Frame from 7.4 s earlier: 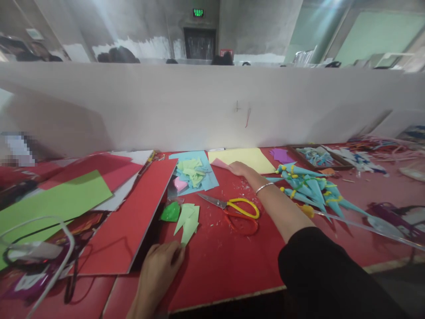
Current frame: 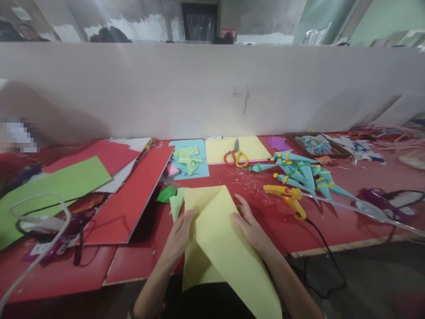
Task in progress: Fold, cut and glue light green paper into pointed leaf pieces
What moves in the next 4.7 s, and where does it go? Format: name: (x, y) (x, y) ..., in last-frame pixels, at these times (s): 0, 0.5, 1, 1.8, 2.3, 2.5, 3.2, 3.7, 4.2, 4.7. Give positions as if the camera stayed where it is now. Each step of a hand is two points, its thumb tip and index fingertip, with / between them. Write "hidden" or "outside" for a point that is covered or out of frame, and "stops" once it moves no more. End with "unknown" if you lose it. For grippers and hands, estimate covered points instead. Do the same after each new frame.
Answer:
yellow paper sheet: (222, 237) (231, 229) (224, 233) (223, 231) (223, 232) (223, 232) (222, 236) (224, 234) (225, 233) (224, 237)
left hand: (191, 210)/(195, 212) (195, 204)/(196, 205) (194, 203)/(204, 205) (207, 208)/(209, 212) (207, 208)/(210, 215) (207, 209)/(209, 217) (209, 213)/(211, 226) (213, 223)/(216, 235) (208, 219)/(206, 235) (211, 218)/(217, 226)

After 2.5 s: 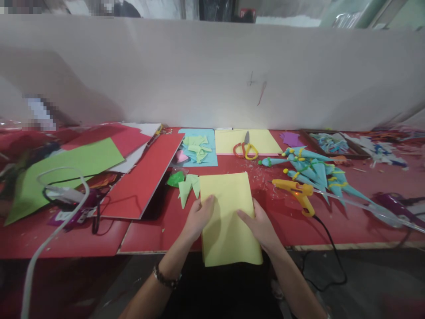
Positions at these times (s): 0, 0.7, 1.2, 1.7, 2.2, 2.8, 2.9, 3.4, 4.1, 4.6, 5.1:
yellow paper sheet: (229, 218) (229, 221) (231, 220) (231, 218) (231, 222) (232, 223) (232, 226) (231, 233) (228, 242) (228, 228) (220, 242)
left hand: (215, 195)/(216, 203) (218, 199)/(218, 211) (221, 208)/(222, 219) (216, 204)/(213, 218) (219, 204)/(224, 211) (220, 205)/(223, 209) (219, 206)/(223, 210) (216, 207)/(220, 209) (216, 211)/(215, 220) (217, 213)/(203, 224) (222, 222)/(203, 225)
right hand: (238, 209)/(240, 199) (239, 204)/(236, 200) (242, 203)/(241, 198) (243, 204)/(242, 199) (242, 206)/(241, 200) (241, 211)/(240, 202) (242, 210)/(239, 203) (250, 203)/(242, 196) (251, 197)/(244, 201) (255, 197)/(250, 194) (245, 208)/(254, 220)

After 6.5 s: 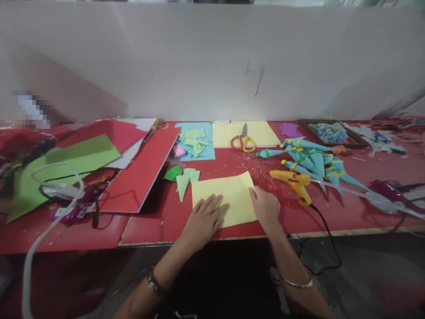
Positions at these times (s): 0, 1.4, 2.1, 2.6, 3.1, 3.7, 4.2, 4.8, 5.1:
yellow paper sheet: (224, 200) (228, 201) (229, 206) (240, 205) (224, 213) (217, 206) (217, 209) (226, 225) (223, 226)
left hand: (222, 219)/(229, 205) (198, 230)/(204, 206) (209, 237)/(216, 229) (219, 221)/(206, 223) (214, 211)/(212, 206) (178, 211)/(180, 206) (177, 206)/(184, 201) (227, 199)/(224, 202) (223, 195)/(219, 205)
right hand: (252, 190)/(254, 196) (265, 236)/(257, 221) (227, 238)/(222, 230) (225, 217)/(223, 220) (243, 196)/(240, 204) (268, 188)/(263, 193) (254, 201)/(245, 185) (229, 200)/(235, 208) (239, 201)/(243, 210)

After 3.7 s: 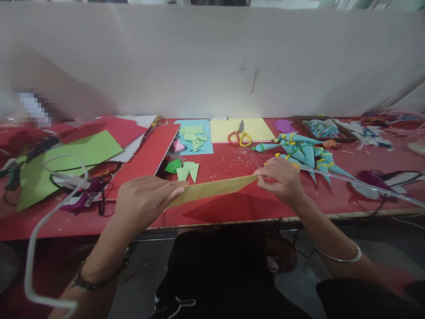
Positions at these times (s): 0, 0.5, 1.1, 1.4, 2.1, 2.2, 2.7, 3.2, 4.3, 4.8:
yellow paper sheet: (214, 189) (214, 189) (221, 203) (219, 205) (244, 201) (239, 199) (223, 214) (216, 200) (218, 205) (234, 200)
left hand: (179, 189)/(180, 188) (178, 186)/(184, 184) (222, 180)/(219, 184) (219, 178)/(216, 188) (174, 168)/(178, 171) (198, 176)/(200, 168) (227, 181)/(219, 189) (211, 182)/(209, 187) (215, 178)/(213, 186) (174, 168)/(175, 174)
right hand: (259, 173)/(255, 178) (246, 182)/(238, 169) (224, 181)/(230, 191) (233, 183)/(237, 192) (265, 179)/(267, 188) (260, 180)/(259, 188) (234, 180)/(232, 185) (248, 178)/(246, 185) (223, 181)/(227, 191) (253, 176)/(255, 185)

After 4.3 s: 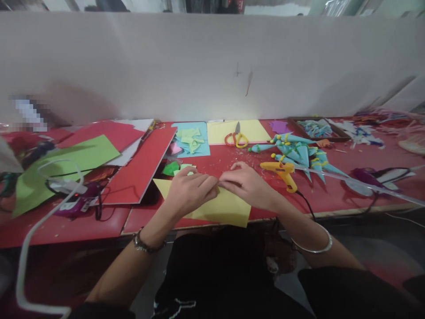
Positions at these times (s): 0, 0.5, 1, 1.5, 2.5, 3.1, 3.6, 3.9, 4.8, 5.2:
yellow paper sheet: (214, 206) (230, 201) (228, 203) (223, 199) (221, 180) (214, 189) (211, 192) (211, 192) (223, 186) (216, 184)
left hand: (210, 179)/(209, 188) (172, 171)/(173, 177) (198, 201)/(196, 184) (180, 196)/(180, 185) (199, 170)/(197, 152) (193, 149)/(186, 162) (200, 145)/(184, 158) (200, 146)/(184, 159) (171, 164)/(173, 166) (156, 164)/(158, 173)
right hand: (218, 182)/(223, 192) (248, 177)/(251, 186) (242, 182)/(241, 184) (219, 230)/(217, 205) (258, 181)/(259, 191) (254, 177)/(248, 177) (251, 155)/(248, 165) (250, 157)/(250, 169) (271, 155)/(272, 170) (272, 153)/(269, 163)

